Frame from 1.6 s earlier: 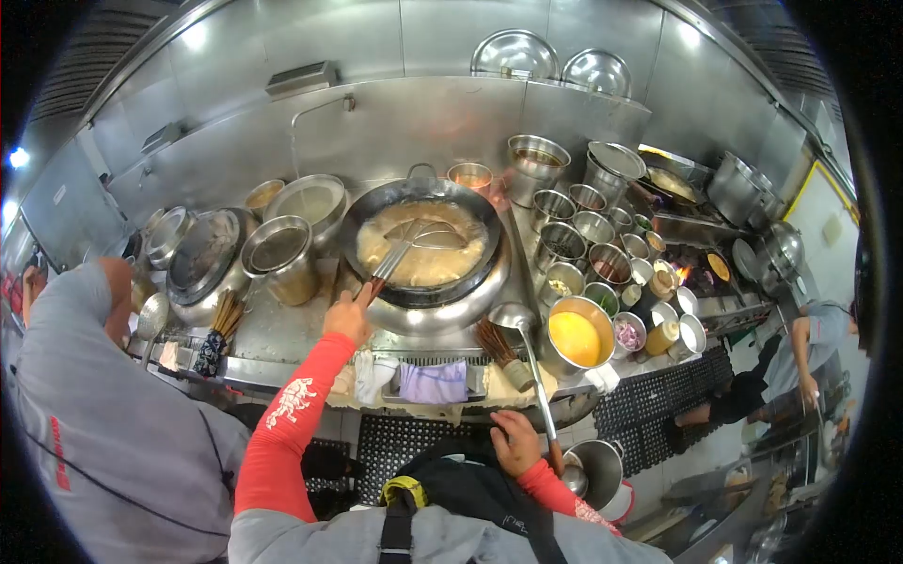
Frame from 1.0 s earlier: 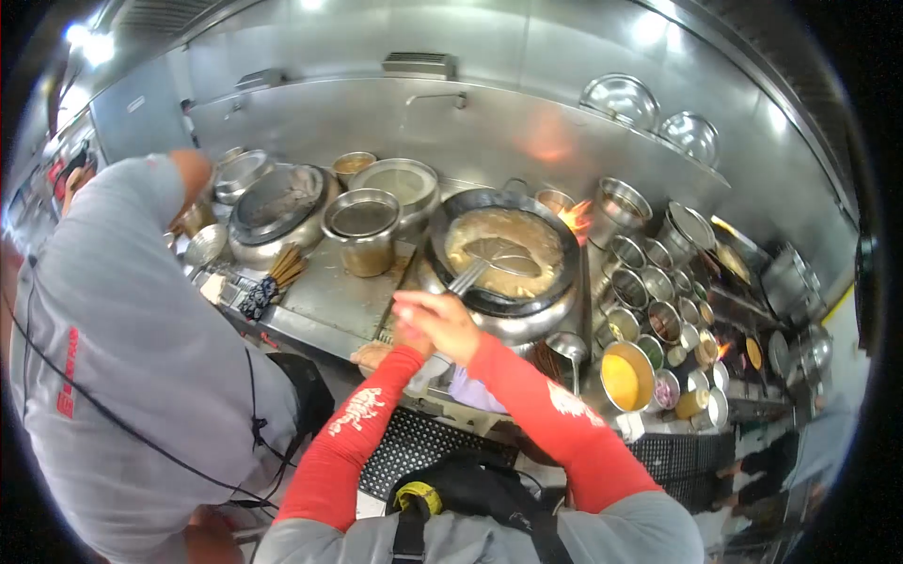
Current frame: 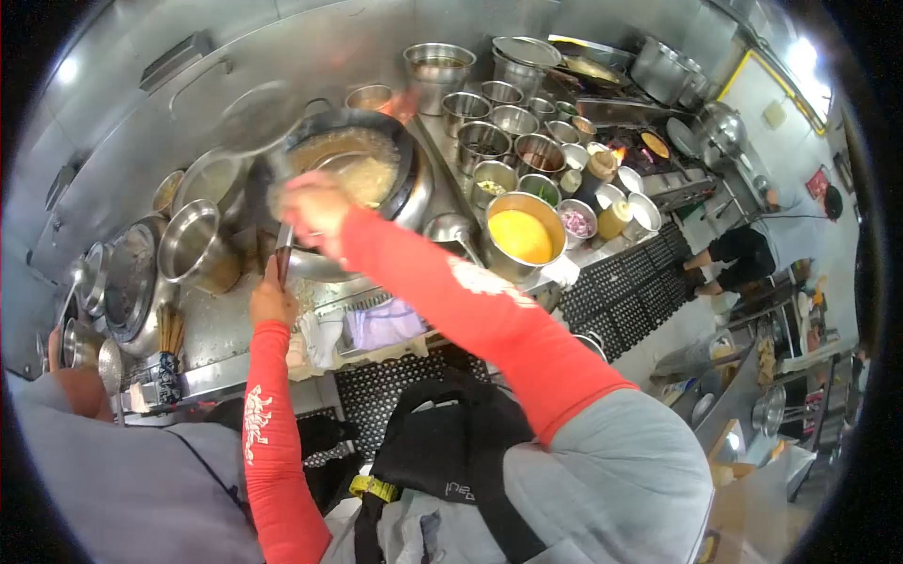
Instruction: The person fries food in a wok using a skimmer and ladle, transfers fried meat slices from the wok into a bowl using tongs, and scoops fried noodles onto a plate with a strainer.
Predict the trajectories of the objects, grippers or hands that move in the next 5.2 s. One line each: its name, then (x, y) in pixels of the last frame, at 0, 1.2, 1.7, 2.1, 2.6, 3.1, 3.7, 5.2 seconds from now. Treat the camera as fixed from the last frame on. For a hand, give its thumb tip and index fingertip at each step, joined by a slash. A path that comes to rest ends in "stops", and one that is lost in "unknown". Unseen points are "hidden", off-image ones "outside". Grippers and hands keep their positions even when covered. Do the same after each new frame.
large skimmer with wooden handle: (293, 204) (279, 132) (235, 166) (214, 186) (234, 162) (211, 184) (229, 184) (204, 202)
fine mesh strainer with metal handle: (262, 121) (429, 105) (377, 94) (351, 127) (308, 166) (310, 145) (388, 112) (321, 144)
left hand: (283, 288)/(273, 255) (264, 215)/(257, 195) (251, 267)/(240, 243) (245, 298)/(230, 274) (253, 281)/(241, 257) (245, 299)/(230, 271) (256, 290)/(240, 267) (242, 313)/(225, 283)
right hand: (290, 204)/(290, 185) (461, 214)/(462, 193) (413, 152)/(412, 143) (411, 152)/(404, 145) (362, 203)/(355, 201) (380, 212)/(373, 194) (443, 142)/(438, 135) (379, 207)/(378, 188)

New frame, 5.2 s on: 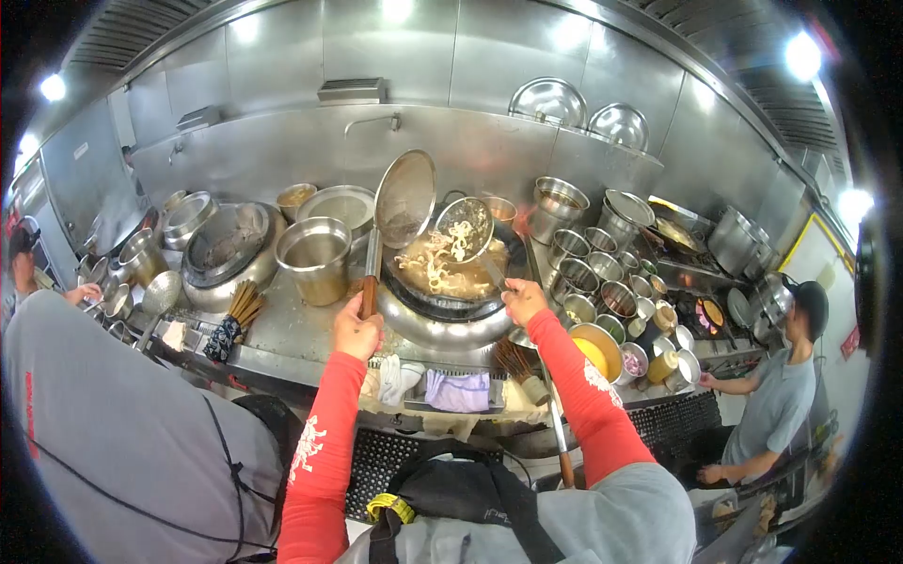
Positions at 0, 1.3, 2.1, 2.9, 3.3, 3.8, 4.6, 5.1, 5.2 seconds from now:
large skimmer with wooden handle: (392, 223) (405, 230) (385, 222) (393, 221) (443, 216) (449, 265) (434, 274) stops
fine mesh strainer with metal handle: (466, 230) (506, 212) (445, 233) (506, 221) (521, 205) (508, 211) (482, 220) (375, 240) (357, 254)
left hand: (379, 317)/(372, 290) (395, 313)/(389, 292) (381, 311)/(375, 289) (372, 294)/(368, 270) (427, 276)/(421, 256) (412, 321)/(418, 292) (395, 336)/(393, 309) (398, 371)/(392, 351) (385, 393)/(379, 375)
right hand: (504, 295)/(506, 281) (537, 261)/(535, 259) (482, 279)/(477, 277) (543, 282)/(543, 275) (559, 271)/(561, 263) (546, 274)/(546, 268) (512, 277)/(514, 271) (438, 308)/(432, 303) (427, 315)/(419, 313)

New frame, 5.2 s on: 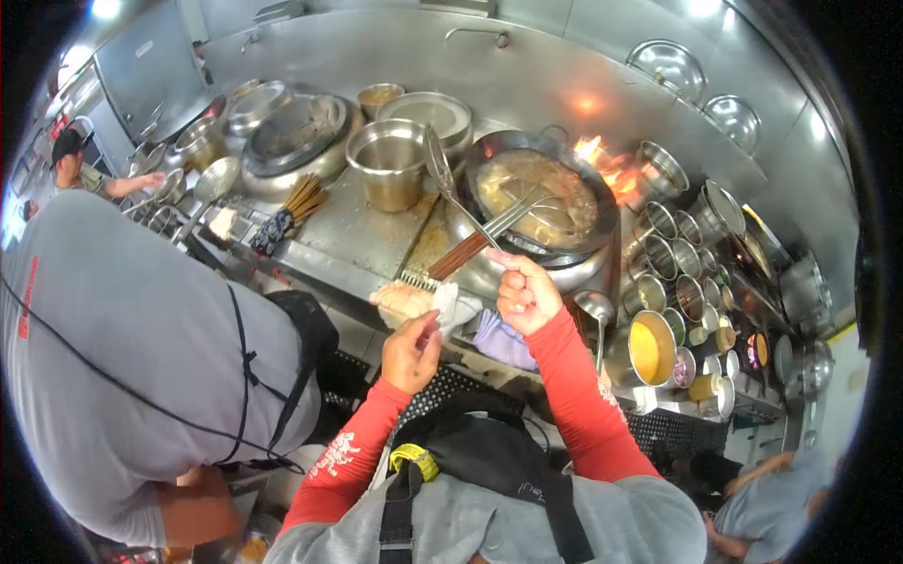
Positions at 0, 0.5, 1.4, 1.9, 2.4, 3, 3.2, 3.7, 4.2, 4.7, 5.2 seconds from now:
fine mesh strainer with metal handle: (440, 166) (460, 197) (388, 148) stops
left hand: (438, 334)/(437, 313) (390, 379)/(386, 363) (381, 432)/(376, 421) (409, 542)/(410, 549) (345, 490)/(342, 485) (324, 510)/(327, 510) (323, 500)/(327, 497) (338, 496)/(338, 496) (357, 503)/(355, 504) (462, 421)/(454, 404) (425, 436)/(422, 434)
right hand: (509, 258)/(500, 253) (472, 226)/(455, 236) (405, 185)/(410, 184) (413, 228)/(395, 237) (391, 508)/(358, 502) (420, 399)/(426, 397) (485, 391)/(487, 395) (498, 368)/(503, 369) (497, 381)/(502, 383) (475, 399)/(467, 398) (514, 410)/(513, 414)

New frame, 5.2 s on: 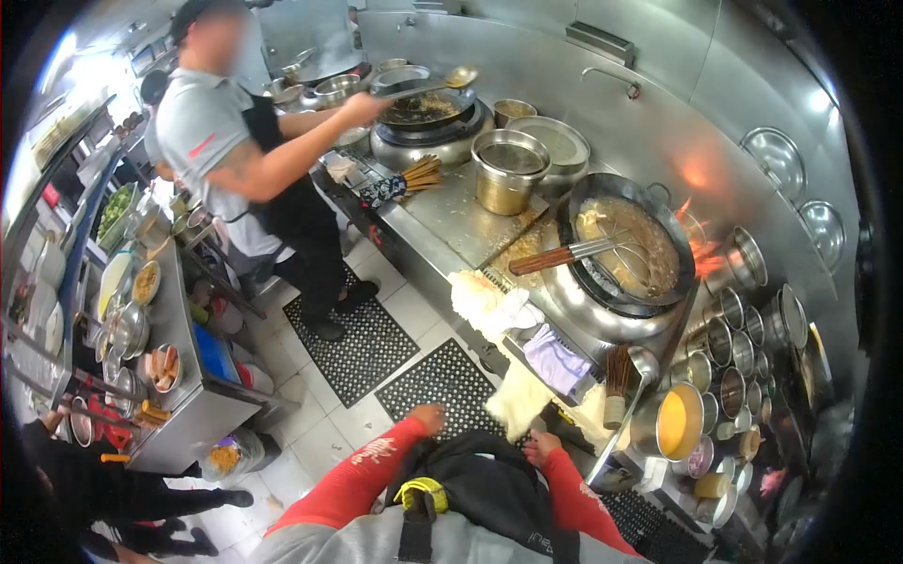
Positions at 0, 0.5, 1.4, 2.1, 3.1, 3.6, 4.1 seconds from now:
large skimmer with wooden handle: (600, 247) (600, 247) (600, 247) (600, 247) (596, 238) (579, 240) (579, 240)
left hand: (442, 418)/(441, 416) (355, 478)/(351, 479) (332, 386)/(332, 388) (538, 293)/(548, 271) (551, 266)/(560, 237) (340, 496)/(336, 497) (306, 416)/(306, 413)
right hand: (532, 431)/(529, 436) (538, 436)/(539, 442) (495, 409)/(503, 415) (512, 471)/(515, 472) (538, 490)/(535, 487) (511, 435)/(520, 434) (463, 422)/(467, 426)

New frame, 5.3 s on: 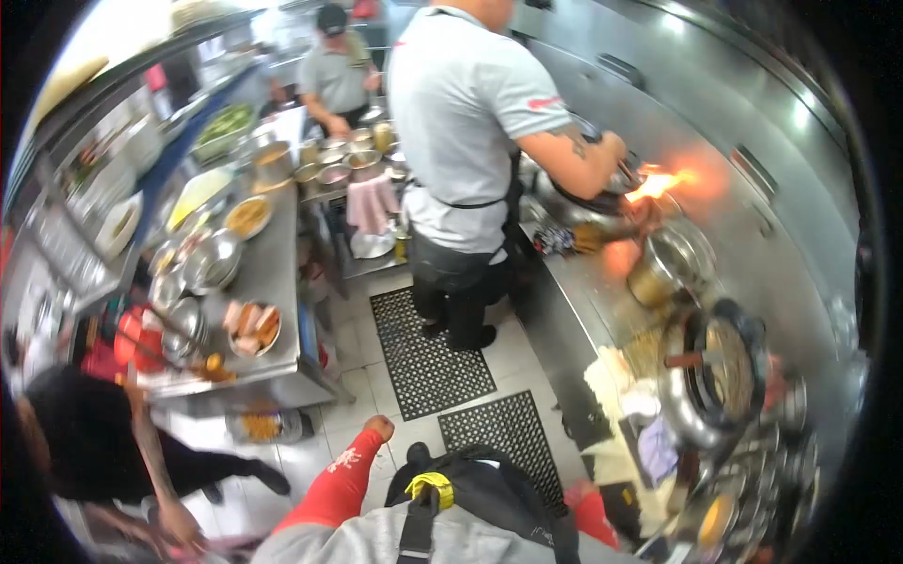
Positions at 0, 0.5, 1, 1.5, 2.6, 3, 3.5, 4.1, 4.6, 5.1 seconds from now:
small steel bowl of pork: (253, 329) (253, 329) (253, 329) (253, 329) (255, 329) (257, 326) (254, 325) (441, 367) (646, 403) (681, 381)
long metal tongs: hidden hidden hidden hidden hidden hidden hidden (755, 550) (765, 444) (774, 398)
pork belly piece: hidden hidden hidden hidden hidden hidden hidden (447, 330) (664, 373) (722, 358)
pork belly piece: hidden hidden hidden hidden hidden hidden hidden (442, 358) (653, 396) (686, 378)
pork belly piece: hidden hidden hidden hidden hidden hidden hidden (445, 384) (647, 422) (678, 401)
pork belly piece: hidden hidden hidden hidden hidden hidden hidden (411, 363) (627, 390) (666, 363)
left hand: (390, 423)/(388, 426) (371, 491)/(365, 491) (331, 434)/(331, 438) (411, 438)/(408, 442) (246, 359)/(251, 363) (246, 344)/(259, 339) (262, 350)/(259, 345) (411, 389)/(419, 371) (620, 412)/(625, 405) (655, 380)/(660, 375)
right hand: (581, 480)/(575, 482) (627, 493)/(618, 495) (610, 494)/(603, 495) (651, 543)/(646, 539) (611, 534)/(611, 536) outside outside (734, 561)/(723, 551) (775, 493)/(789, 474) (796, 429)/(803, 411)

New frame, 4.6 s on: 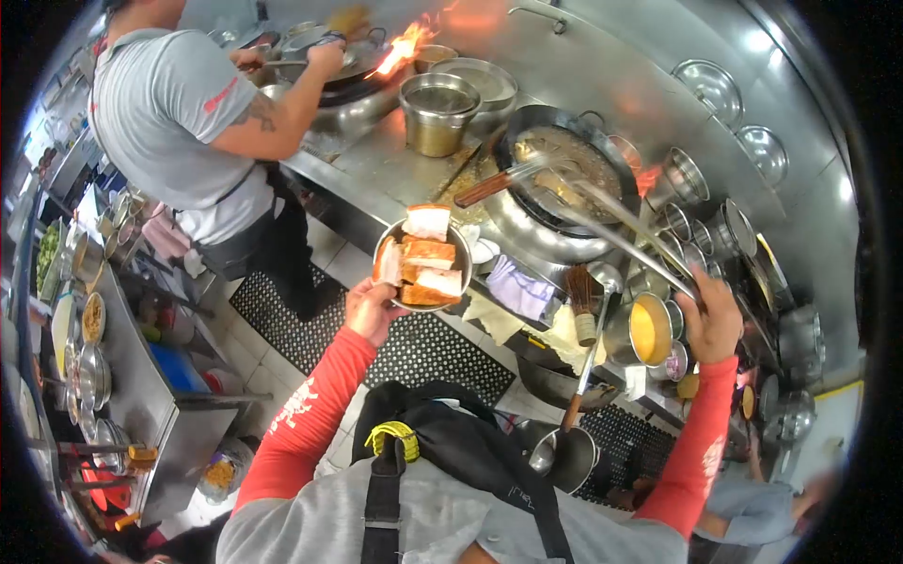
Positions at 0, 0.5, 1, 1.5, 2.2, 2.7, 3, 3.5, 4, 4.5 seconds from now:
small steel bowl of pork: (422, 264) (473, 211) (482, 177) (478, 186) (424, 187) (432, 184) (421, 191) (416, 186) (411, 204) (404, 218)
long metal tongs: (631, 240) (601, 180) (649, 135) (640, 156) (545, 165) (646, 182) (677, 198) (526, 198) (643, 169) (641, 138)
pork belly piece: (426, 221) (489, 167) (567, 106) (590, 147) hidden hidden hidden hidden hidden hidden
pork belly piece: (427, 251) (478, 209) (482, 172) (471, 183) (438, 159) (605, 152) hidden hidden hidden hidden
pork belly piece: (439, 282) (482, 238) (490, 198) (482, 207) (440, 203) (445, 202) (432, 208) (432, 199) (592, 138) hidden
pork belly piece: (388, 262) (440, 206) (447, 177) (438, 191) (395, 186) (400, 188) (389, 194) (389, 184) (383, 204) (376, 210)
left hand: (393, 289)/(397, 278) (434, 230)/(439, 222) (448, 200)/(451, 193) (443, 214)/(444, 202) (396, 208)/(397, 206) (403, 211)/(409, 198) (391, 216)/(395, 205) (388, 205)/(390, 202) (381, 229)/(386, 220) (367, 229)/(372, 226)
right hand: (688, 298)/(697, 267) (664, 207)/(666, 180) (699, 162)/(701, 152) (669, 175)/(675, 174) (630, 191)/(631, 163) (676, 207)/(684, 207) (690, 200)/(698, 203) (604, 225)/(602, 186) (676, 198)/(684, 194) (682, 177)/(693, 165)

